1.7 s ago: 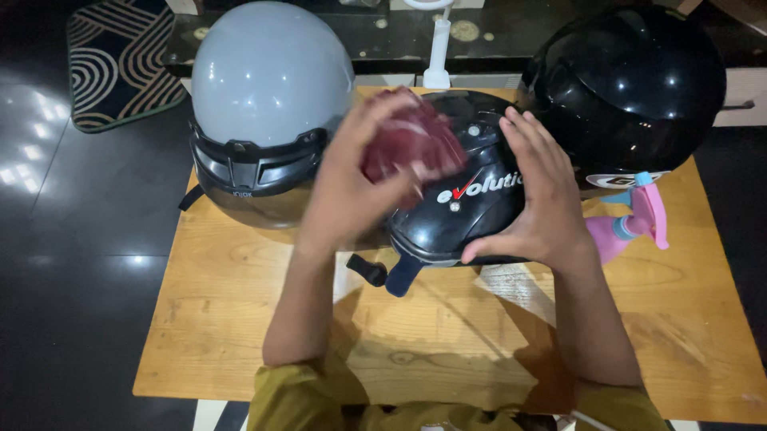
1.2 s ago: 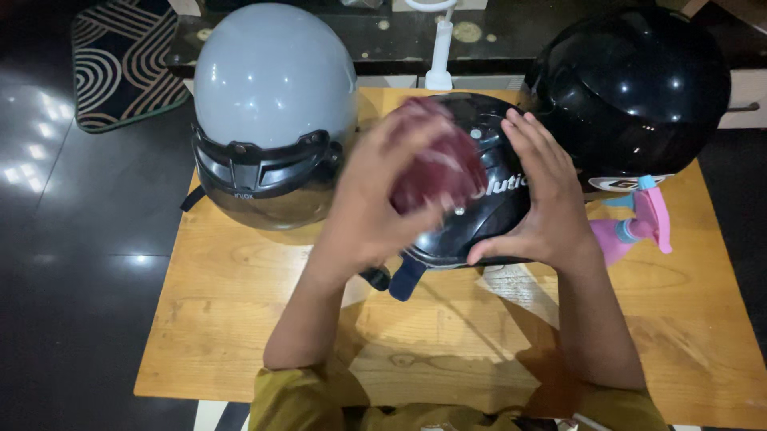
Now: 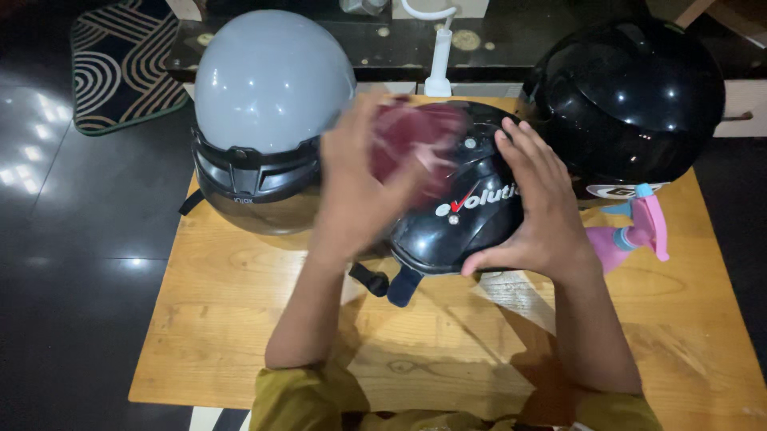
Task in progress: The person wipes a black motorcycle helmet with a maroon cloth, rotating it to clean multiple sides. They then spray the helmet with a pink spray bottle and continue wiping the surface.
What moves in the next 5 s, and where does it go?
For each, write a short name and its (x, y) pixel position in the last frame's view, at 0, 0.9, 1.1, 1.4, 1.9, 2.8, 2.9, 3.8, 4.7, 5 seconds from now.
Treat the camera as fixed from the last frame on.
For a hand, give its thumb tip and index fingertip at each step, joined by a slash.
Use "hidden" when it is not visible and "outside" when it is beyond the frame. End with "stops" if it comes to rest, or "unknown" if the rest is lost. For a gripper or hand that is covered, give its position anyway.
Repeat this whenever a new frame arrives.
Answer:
maroon striped cloth: (415, 146) (522, 147) (496, 184) (534, 162) (549, 147) (523, 177) (546, 143) (524, 170) (532, 136) (499, 151)
left hand: (428, 165)/(386, 91) (462, 267)/(435, 135) (460, 266)/(435, 135) (467, 266)/(446, 135) (471, 266)/(445, 136) (471, 268)/(436, 132) (472, 269)/(438, 132) (469, 270)/(442, 133) (471, 268)/(449, 133) (469, 271)/(450, 137)
right hand: (463, 280)/(501, 133) (518, 182)/(504, 124) (490, 252)/(471, 192) (510, 185)/(530, 169) (511, 165)/(591, 99) (507, 226)/(516, 172) (515, 186)/(546, 147) (516, 218)/(517, 152) (514, 161)/(532, 61) (490, 153)/(486, 122)

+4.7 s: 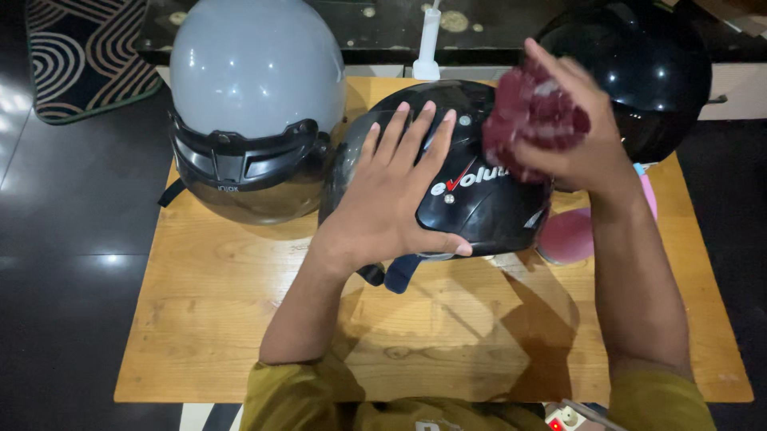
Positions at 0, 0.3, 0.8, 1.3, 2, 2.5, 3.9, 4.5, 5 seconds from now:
maroon striped cloth: (533, 120) (501, 136) (544, 132) (544, 107) (546, 120) (544, 107) (555, 153) (558, 145) (533, 134)
left hand: (471, 256)/(449, 117) (470, 259)/(450, 122) (464, 264)/(454, 120) (461, 262)/(447, 119) (461, 266)/(450, 125) (461, 264)/(446, 124) (469, 263)/(458, 126) (473, 260)/(460, 113) (473, 267)/(425, 101)
right hand: (514, 146)/(534, 41) (490, 138)/(487, 106) (510, 189)/(516, 131) (522, 135)/(531, 115) (508, 186)/(533, 145) (516, 138)/(543, 124) (543, 197)/(547, 123) (536, 185)/(530, 109) (519, 171)/(534, 102)

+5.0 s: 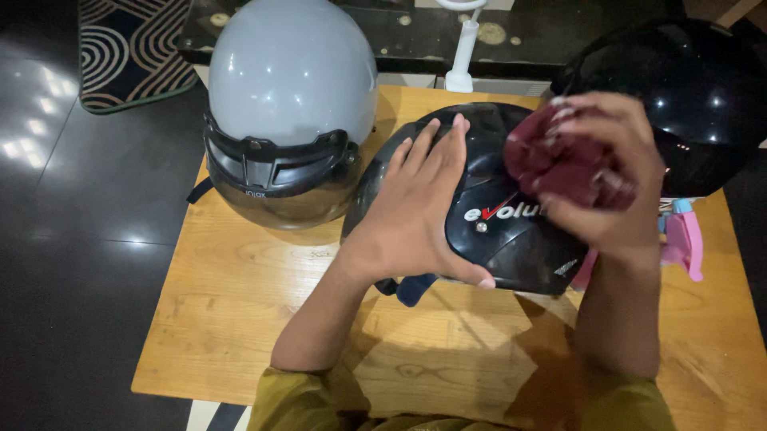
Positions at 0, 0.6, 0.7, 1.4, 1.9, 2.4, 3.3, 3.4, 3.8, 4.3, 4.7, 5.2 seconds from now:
maroon striped cloth: (566, 158) (592, 143) (586, 143) (591, 177) (594, 154) (587, 144) (601, 134) (589, 149) (594, 139) (613, 171) (606, 140) (601, 175)
left hand: (493, 289)/(455, 118) (490, 288)/(461, 117) (489, 287)/(461, 116) (486, 282)/(458, 117) (488, 287)/(462, 123) (486, 289)/(471, 131) (485, 289)/(467, 133) (485, 287)/(468, 133) (488, 287)/(470, 131) (489, 288)/(478, 140) stops
right hand: (549, 195)/(569, 126) (563, 180)/(589, 115) (559, 176)/(593, 112) (557, 214)/(588, 140) (551, 185)/(589, 104) (578, 174)/(588, 127) (576, 170)/(593, 114) (573, 185)/(586, 121) (578, 185)/(601, 99) (596, 213)/(596, 141) (573, 172)/(601, 95) (572, 227)/(581, 141)

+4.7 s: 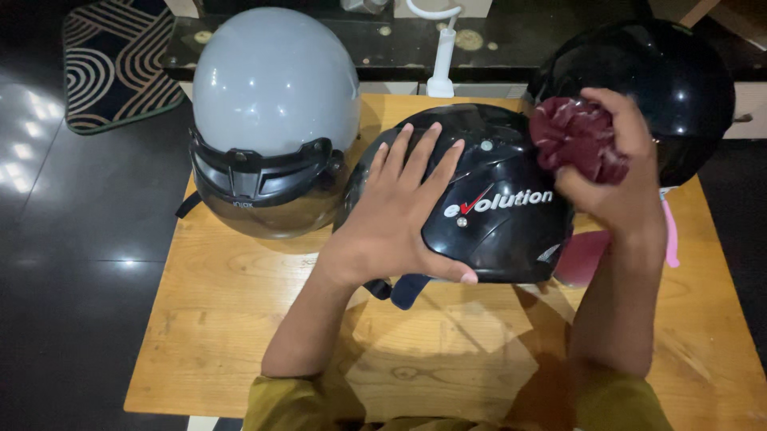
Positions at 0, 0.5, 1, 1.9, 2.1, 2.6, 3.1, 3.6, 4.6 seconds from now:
maroon striped cloth: (576, 139) (575, 173) (573, 143) (528, 216) (564, 131) (546, 135) (537, 149) (532, 171) (552, 143)
right hand: (548, 171)/(569, 96) (550, 224)/(554, 141) (533, 183)/(571, 121) (527, 241)/(531, 166) (561, 165)/(571, 104) (577, 165)/(558, 142) (544, 189)/(557, 160) (507, 187)/(558, 175) (531, 189)/(552, 128)

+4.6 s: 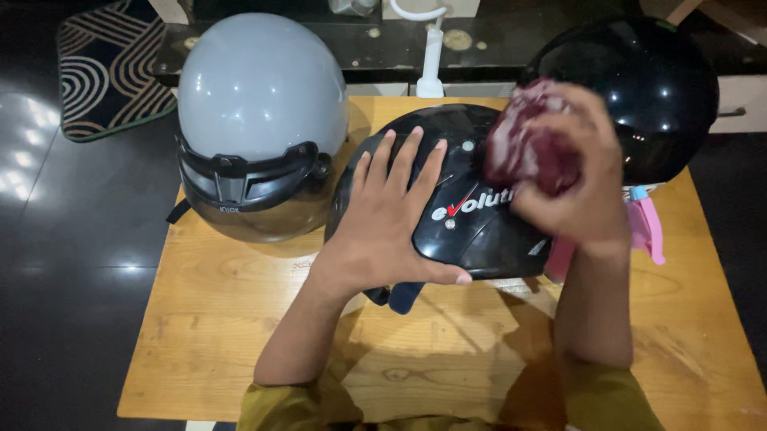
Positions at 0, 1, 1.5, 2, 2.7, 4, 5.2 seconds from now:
maroon striped cloth: (532, 141) (516, 163) (513, 172) (517, 155) (468, 136) (421, 195) (434, 179)
left hand: (466, 282)/(438, 144) (466, 291)/(443, 147) (467, 289)/(443, 144) (462, 271)/(432, 145) (464, 261)/(403, 138) (457, 259)/(396, 140) (458, 254)/(394, 136)
right hand: (514, 188)/(532, 126) (505, 192)/(520, 165) (510, 223)/(520, 168) (504, 203)/(503, 141) (481, 179)/(468, 126) (441, 234)/(426, 189) (443, 209)/(440, 175)

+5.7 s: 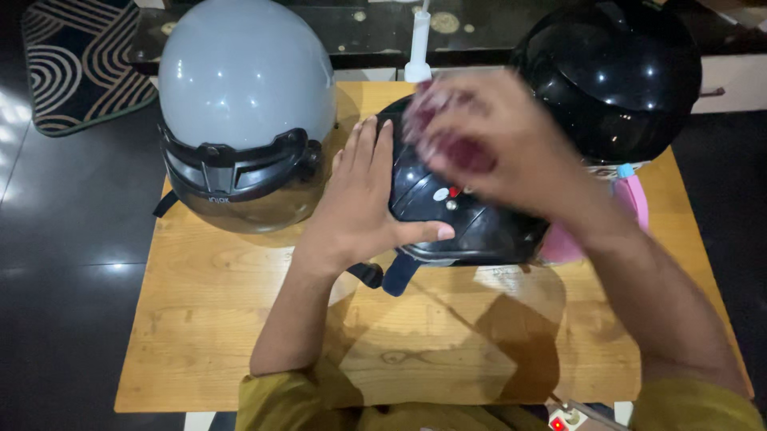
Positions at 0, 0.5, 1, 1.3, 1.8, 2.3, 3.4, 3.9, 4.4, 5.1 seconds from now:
black Evolution GM motorcycle helmet: (445, 178) (449, 176) (449, 178) (432, 188) (443, 190) (444, 190) (463, 212) (433, 184) (433, 184) (431, 195)
maroon striped cloth: (447, 127) (481, 78) (463, 106) (446, 182) (451, 244) (313, 247) (336, 285) stops
left hand: (447, 239)/(381, 121) (448, 241)/(380, 122) (450, 235)/(377, 102) (458, 236)/(457, 162) (451, 287)/(419, 231) (332, 263)/(317, 245) (367, 239)/(380, 189) (400, 260)/(337, 167) (375, 212)/(352, 143) (342, 129)/(376, 118)
right hand: (435, 166)/(434, 133) (445, 114)/(449, 74) (443, 162)/(450, 84) (461, 204)/(474, 88) (474, 161)/(465, 115) (487, 156)/(467, 114) (493, 249)/(535, 138) (520, 230)/(545, 129) (481, 280)/(537, 202) (481, 278)/(506, 223)

